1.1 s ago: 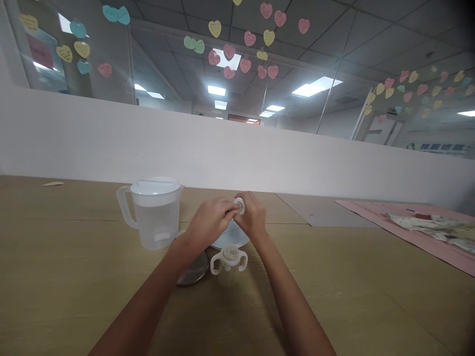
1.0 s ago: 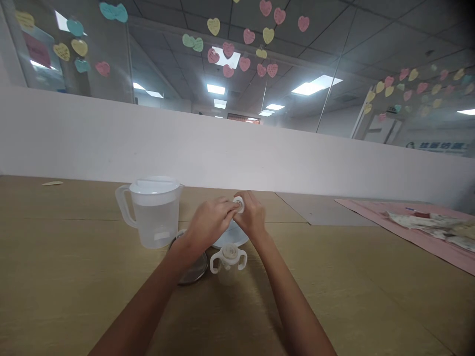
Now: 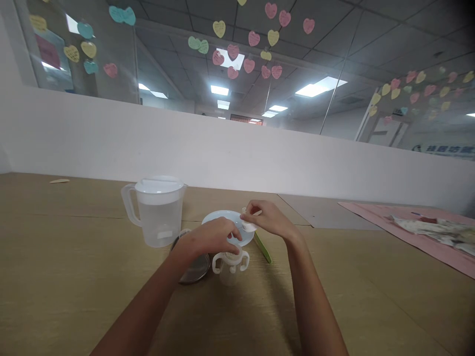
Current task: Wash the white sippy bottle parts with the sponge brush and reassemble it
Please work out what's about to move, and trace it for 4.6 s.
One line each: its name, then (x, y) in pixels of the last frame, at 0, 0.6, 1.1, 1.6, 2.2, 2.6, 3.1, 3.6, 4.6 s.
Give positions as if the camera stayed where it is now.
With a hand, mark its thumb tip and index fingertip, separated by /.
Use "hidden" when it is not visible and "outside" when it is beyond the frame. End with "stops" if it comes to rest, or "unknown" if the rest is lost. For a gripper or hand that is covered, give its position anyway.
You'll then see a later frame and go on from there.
white screw collar ring: (249, 225) (247, 239) (244, 244) (246, 246) (243, 247) (238, 252) (237, 255) (235, 254) (229, 252)
clear silicone nipple: (246, 217) (246, 231) (245, 237) (246, 238) (244, 239) (238, 243) (237, 245) (235, 242) (230, 241)
weighted straw with white disc: (234, 245) (233, 248) hidden hidden hidden hidden hidden hidden (230, 270)
clear dome bottle cap: (184, 236) (184, 236) (184, 236) (184, 236) (184, 236) (184, 236) (184, 236) (184, 236) (195, 226)
left hand: (239, 252)/(242, 242) (229, 253)/(225, 255) (233, 250)/(228, 254) (237, 250)/(226, 254) (240, 260)/(240, 252) (236, 271)/(241, 248) (236, 272)/(244, 245) (233, 269)/(240, 246) (195, 239)/(206, 225)
right hand: (244, 217)/(249, 218) (246, 234)/(246, 233) (246, 240)/(246, 238) (247, 241)/(248, 239) (246, 242)/(246, 239) (244, 243)/(236, 245) (240, 248)/(237, 244) (232, 256)/(234, 239) (221, 245)/(233, 236)

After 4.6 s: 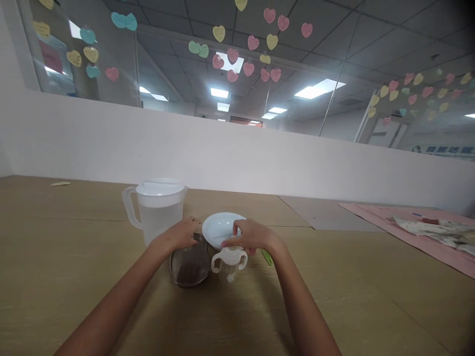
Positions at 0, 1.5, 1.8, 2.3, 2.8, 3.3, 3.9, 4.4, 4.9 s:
clear dome bottle cap: (196, 228) (235, 240) stops
left hand: (197, 241)/(207, 227) (233, 272)/(236, 249) (232, 271)/(233, 251) (232, 274)/(237, 248) (229, 274)/(234, 251) (231, 271)/(230, 255) (232, 272)/(233, 254) stops
right hand: (222, 247)/(234, 238) (235, 253)/(227, 239) (235, 253)/(227, 239) (237, 255)/(226, 233) (241, 249)/(235, 228) (238, 253)/(231, 232) (238, 253)/(232, 232) (235, 256)/(227, 242) (236, 256)/(224, 241)

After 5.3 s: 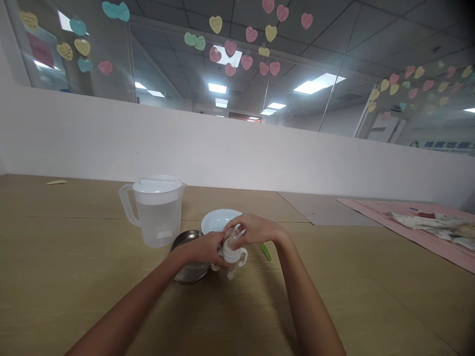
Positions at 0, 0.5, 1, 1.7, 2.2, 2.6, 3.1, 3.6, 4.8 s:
white screw collar ring: (232, 253) (232, 253) (232, 253) (232, 254) (230, 252) (232, 253) (240, 223) (254, 192) (225, 205)
clear silicone nipple: (232, 242) (232, 242) (232, 242) hidden hidden (234, 243) (242, 215) (260, 189) (232, 199)
weighted straw with white disc: (231, 270) (231, 270) (231, 270) (231, 270) (231, 270) (231, 270) (223, 244) (233, 208) (230, 226)
clear dome bottle cap: (234, 236) (238, 226) (233, 228) hidden hidden hidden hidden hidden hidden
left hand: (232, 271)/(234, 250) (230, 272)/(229, 250) (230, 270)/(230, 249) (229, 270)/(232, 249) (229, 272)/(232, 256) (227, 272)/(234, 252) (230, 270)/(235, 238) (234, 210)/(236, 217) (235, 211)/(234, 197)
right hand: (234, 249)/(224, 238) (238, 230)/(239, 220) (238, 231)/(236, 229) (229, 257)/(228, 245) (235, 260)/(221, 248) (235, 241)/(232, 245) (244, 211)/(240, 208) (265, 184)/(263, 183) (229, 201)/(226, 202)

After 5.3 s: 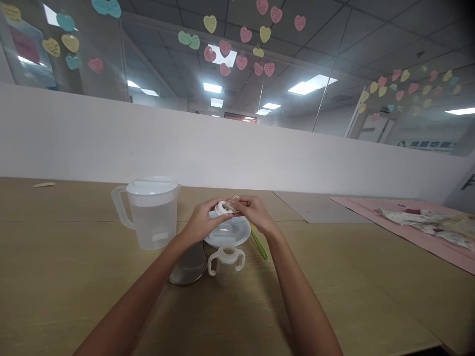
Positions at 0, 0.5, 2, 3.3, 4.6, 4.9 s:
white screw collar ring: (223, 209) (216, 229) (223, 237) stops
clear silicone nipple: (234, 203) (238, 222) (233, 233) stops
translucent lidded water pitcher: (154, 214) (154, 214) hidden (176, 204) (201, 214) (187, 198)
left hand: (233, 216)/(233, 202) (220, 234)/(219, 222) unknown
right hand: (232, 203)/(226, 204) (239, 224)/(238, 223) (270, 233)/(268, 236) stops

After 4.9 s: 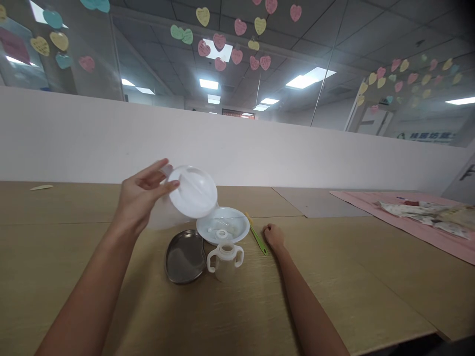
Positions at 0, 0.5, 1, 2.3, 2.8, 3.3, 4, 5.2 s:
weighted straw with white disc: (223, 221) (223, 221) (223, 221) hidden hidden hidden (223, 206) (218, 199)
translucent lidded water pitcher: (182, 197) (164, 207) (151, 214) stops
yellow sponge brush with green handle: (255, 232) (255, 232) (255, 232) (255, 232) (252, 227) (253, 228) (262, 209) (247, 212)
right hand: (268, 230)/(264, 231) (268, 230)/(265, 232) (269, 231)/(265, 232) (254, 233)/(255, 235) (255, 233)/(256, 235) (254, 233)/(256, 235) (263, 218)/(262, 216) (254, 224)/(248, 217)

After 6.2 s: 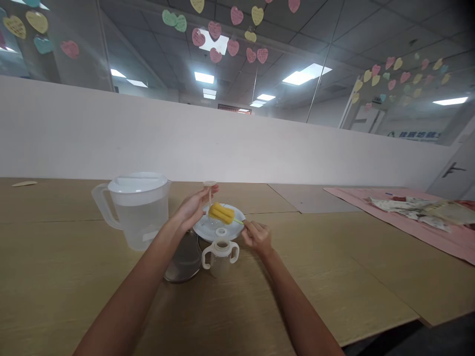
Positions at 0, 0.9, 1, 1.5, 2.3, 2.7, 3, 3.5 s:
weighted straw with white disc: (210, 196) (174, 248) (172, 252) (171, 256) (170, 270) stops
clear dome bottle cap: hidden (213, 223) (213, 223) (215, 214) (220, 197) (224, 206) (228, 201) (223, 202)

